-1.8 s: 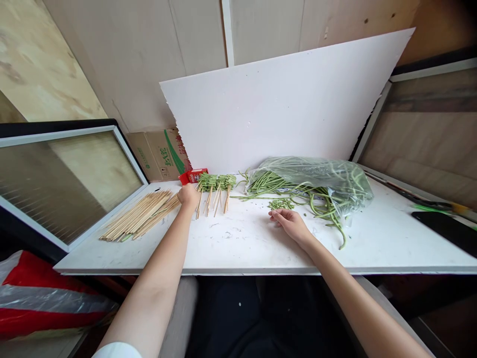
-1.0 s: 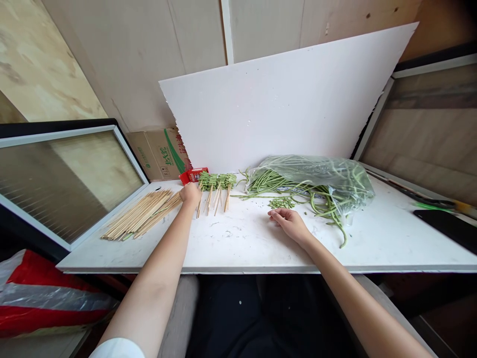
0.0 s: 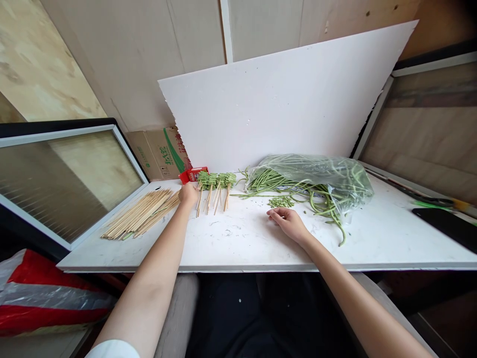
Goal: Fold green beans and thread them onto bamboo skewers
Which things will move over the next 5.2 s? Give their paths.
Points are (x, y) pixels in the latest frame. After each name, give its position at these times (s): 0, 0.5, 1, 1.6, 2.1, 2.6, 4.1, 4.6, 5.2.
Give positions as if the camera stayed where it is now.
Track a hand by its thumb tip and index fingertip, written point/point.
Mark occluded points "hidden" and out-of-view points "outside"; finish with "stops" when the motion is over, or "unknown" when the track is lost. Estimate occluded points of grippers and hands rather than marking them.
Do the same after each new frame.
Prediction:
right hand: (269, 211)/(269, 217) (269, 211)/(268, 217) (268, 212)/(268, 217) (268, 213)/(268, 218) (268, 213)/(267, 218) (268, 213)/(268, 218) (267, 212)/(268, 217) (268, 210)/(269, 214) (302, 197)/(298, 191)

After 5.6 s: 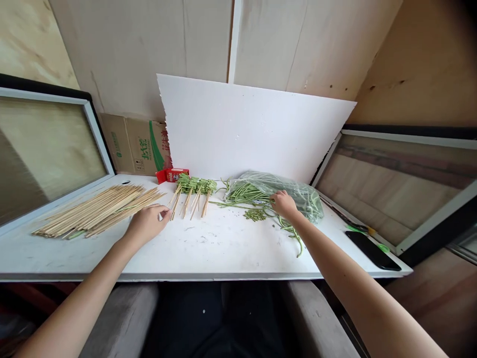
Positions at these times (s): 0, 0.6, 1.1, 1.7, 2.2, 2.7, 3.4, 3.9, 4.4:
long green bean: hidden (269, 198) (275, 172) (277, 154) (279, 131) (217, 198) (192, 214) (207, 229) (170, 248)
left hand: (170, 213)/(168, 218) (195, 233)/(193, 241) (194, 234)/(194, 241) (194, 235)/(194, 241) (193, 228)/(195, 230) (202, 224)/(203, 196) (188, 217)/(189, 230) (208, 230)/(214, 227) (208, 238)/(217, 245)
right hand: (273, 203)/(270, 200) (268, 201)/(269, 200) (275, 173)/(277, 175) unknown

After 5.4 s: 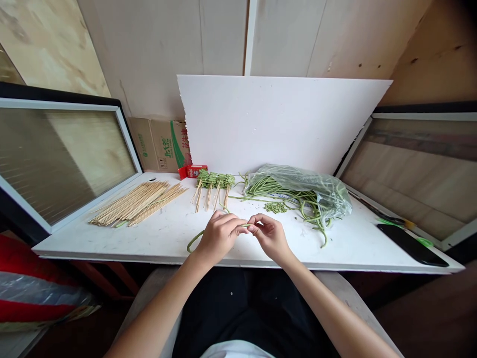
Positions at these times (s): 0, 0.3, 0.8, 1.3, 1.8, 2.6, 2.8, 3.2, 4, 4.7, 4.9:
long green bean: (205, 232) (206, 233) (195, 227) (197, 229) (207, 232) (230, 219) stops
short green bean piece: hidden hidden hidden hidden hidden hidden hidden hidden hidden (249, 227) (259, 220)
left hand: (245, 225)/(248, 226) (244, 225)/(246, 230) (225, 215)/(233, 220) (221, 216)/(234, 212) (236, 223)/(246, 212) (239, 224)/(243, 224) (239, 227)/(245, 229) (244, 229)/(245, 239) (236, 224)/(242, 230) (239, 225)/(244, 230) (235, 222)/(239, 225)
right hand: (248, 226)/(249, 226) (247, 228)/(248, 230) (257, 224)/(255, 225) (285, 208)/(283, 206) (244, 224)/(241, 220) (245, 225)/(246, 222) (245, 227)/(247, 227) (245, 228)/(247, 231) (243, 228)/(242, 227) (244, 226)/(245, 229) (253, 219)/(253, 221)

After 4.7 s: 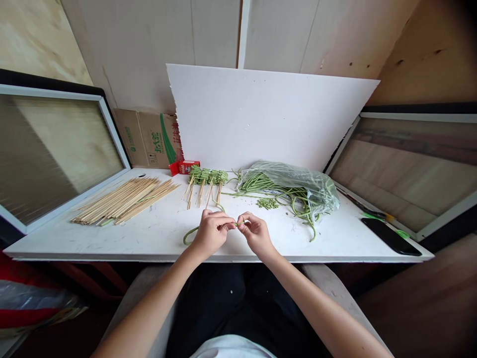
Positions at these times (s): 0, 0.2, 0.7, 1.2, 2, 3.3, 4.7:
long green bean: (221, 212) (221, 211) (203, 228) (222, 211) (225, 213) (227, 213) (229, 216)
short green bean piece: (241, 223) (251, 215) (262, 220) stops
left hand: (231, 221)/(236, 226) (227, 217)/(232, 221) (225, 221)/(235, 205) (231, 222)/(235, 221) (229, 227)/(239, 233) (233, 225)/(241, 216) (223, 219)/(232, 219)
right hand: (236, 222)/(237, 225) (245, 215)/(245, 216) (248, 218)/(249, 211) (239, 224)/(239, 222) (239, 226)/(239, 229) (244, 225)/(241, 220) (266, 207)/(266, 210)

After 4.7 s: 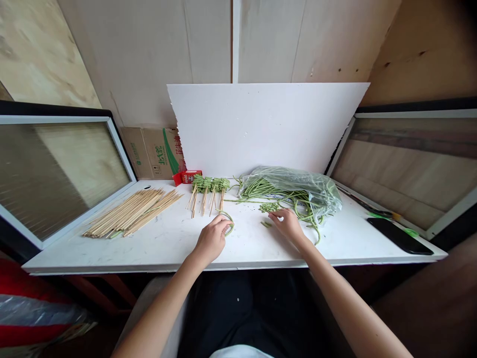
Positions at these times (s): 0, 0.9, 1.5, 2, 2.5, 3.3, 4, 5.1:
left hand: (226, 225)/(235, 225) (238, 231)/(244, 221) (236, 235)/(242, 243) (238, 230)/(241, 231) (235, 231)/(245, 226) (241, 234)/(244, 235) (238, 229)/(243, 231) (245, 239)/(243, 229)
right hand: (268, 212)/(268, 215) (244, 234)/(243, 226) (243, 236)/(244, 237) (261, 214)/(260, 215) unknown

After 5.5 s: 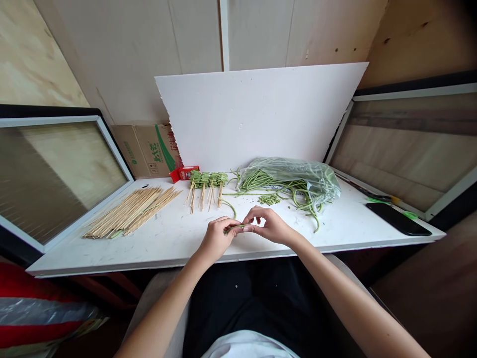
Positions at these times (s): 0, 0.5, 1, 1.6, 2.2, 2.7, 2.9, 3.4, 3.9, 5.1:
long green bean: (235, 216) (235, 215) (235, 215) (235, 213) (232, 214) (230, 211) (230, 211) (227, 210) (220, 211) (210, 220)
left hand: (242, 228)/(242, 225) (237, 227)/(240, 232) (243, 229)/(243, 233) (236, 225)/(244, 221) (241, 228)/(241, 222) (234, 223)/(236, 225) (240, 226)/(240, 225) (238, 226)/(244, 226) (241, 228)/(241, 218) (242, 228)/(240, 232)
right hand: (243, 228)/(244, 225) (244, 223)/(245, 226) (274, 204)/(278, 213) (260, 204)/(259, 213) (242, 224)/(243, 225) (246, 223)/(245, 225) (260, 204)/(261, 205) (273, 206)/(279, 216) (252, 226)/(249, 221) (242, 227)/(243, 230)

